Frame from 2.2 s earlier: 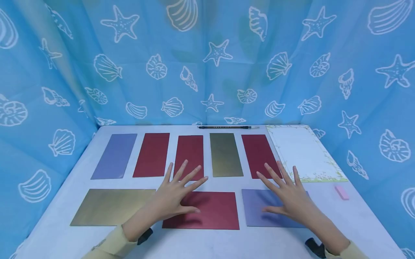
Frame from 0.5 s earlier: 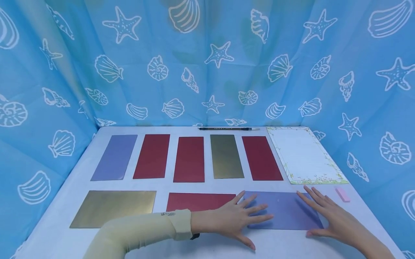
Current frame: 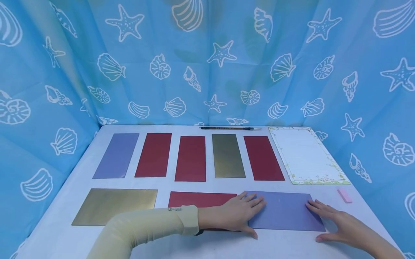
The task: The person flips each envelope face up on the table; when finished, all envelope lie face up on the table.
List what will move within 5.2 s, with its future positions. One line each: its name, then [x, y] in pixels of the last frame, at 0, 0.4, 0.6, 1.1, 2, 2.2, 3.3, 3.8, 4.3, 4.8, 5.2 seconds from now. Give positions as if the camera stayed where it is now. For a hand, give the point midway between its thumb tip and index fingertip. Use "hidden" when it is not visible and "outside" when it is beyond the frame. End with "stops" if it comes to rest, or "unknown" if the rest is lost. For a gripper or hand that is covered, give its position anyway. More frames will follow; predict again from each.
purple envelope: [283, 211] [284, 212] [285, 213] [287, 214] [290, 210] [291, 207] [297, 207] [294, 204] [289, 207] [287, 212] [287, 212]
left hand: [263, 216] [260, 214] [261, 215] [263, 216] [269, 216] [270, 212] [268, 191] [264, 188] [260, 188] [256, 192] [256, 193]
right hand: [307, 217] [309, 219] [310, 220] [313, 222] [327, 218] [330, 215] [330, 199] [324, 194] [318, 195] [312, 200] [310, 200]

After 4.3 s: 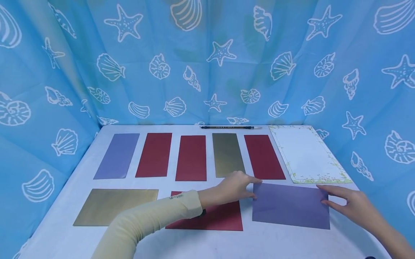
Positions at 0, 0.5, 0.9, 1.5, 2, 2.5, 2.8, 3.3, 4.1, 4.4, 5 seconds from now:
left hand: [261, 188] [257, 192] [256, 192] [255, 208] [256, 213] [256, 214] [253, 214] [238, 213] [212, 220] [201, 216] [183, 209]
right hand: [319, 194] [313, 199] [311, 199] [312, 208] [309, 211] [309, 211] [307, 210] [293, 206] [265, 204] [256, 203] [238, 209]

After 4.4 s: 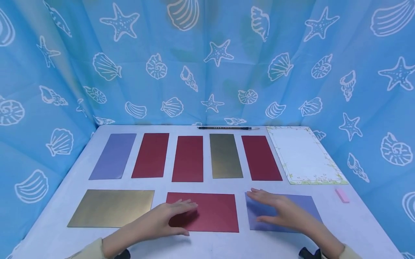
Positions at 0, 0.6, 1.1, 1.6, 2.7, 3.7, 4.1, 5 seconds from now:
red envelope: [200, 212] [200, 212] [200, 212] [201, 212] [202, 207] [198, 200] [197, 205] [196, 203]
left hand: [197, 217] [179, 211] [176, 212] [176, 213] [174, 212] [170, 196] [167, 195] [169, 191]
right hand: [252, 205] [234, 210] [230, 216] [230, 217] [233, 212] [232, 196] [232, 194] [227, 189]

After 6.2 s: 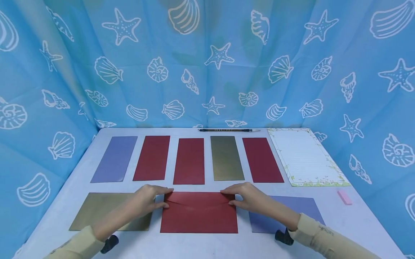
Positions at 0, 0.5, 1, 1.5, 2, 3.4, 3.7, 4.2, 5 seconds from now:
left hand: [176, 196] [177, 197] [178, 204] [178, 220] [178, 220] [145, 216] [135, 217] [115, 219] [96, 217]
right hand: [227, 195] [227, 197] [229, 201] [231, 218] [230, 217] [194, 204] [183, 205] [165, 211] [142, 213]

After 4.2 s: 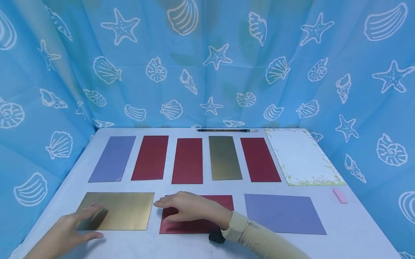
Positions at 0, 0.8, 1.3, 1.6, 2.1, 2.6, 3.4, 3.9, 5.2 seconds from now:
gold envelope: [113, 211] [113, 211] [113, 211] [113, 211] [113, 212] [113, 213] [113, 212] [109, 210] [104, 210]
left hand: [113, 218] [94, 216] [96, 216] [96, 217] [96, 217] [96, 218] [96, 218] [88, 214] [83, 204]
right hand: [164, 210] [141, 212] [142, 216] [143, 217] [142, 219] [143, 219] [144, 218] [141, 212] [144, 196]

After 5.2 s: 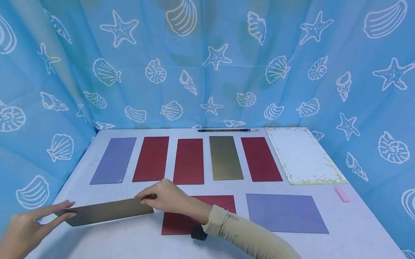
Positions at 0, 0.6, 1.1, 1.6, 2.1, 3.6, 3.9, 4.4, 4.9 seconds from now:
gold envelope: [106, 212] [109, 216] [114, 215] [117, 214] stops
left hand: [84, 206] [86, 207] [95, 200] [104, 198] [109, 197] [106, 223] [106, 220] [102, 199] [105, 182]
right hand: [145, 197] [146, 193] [149, 191] [152, 194] [154, 195] [155, 226] [155, 223] [145, 197] [135, 180]

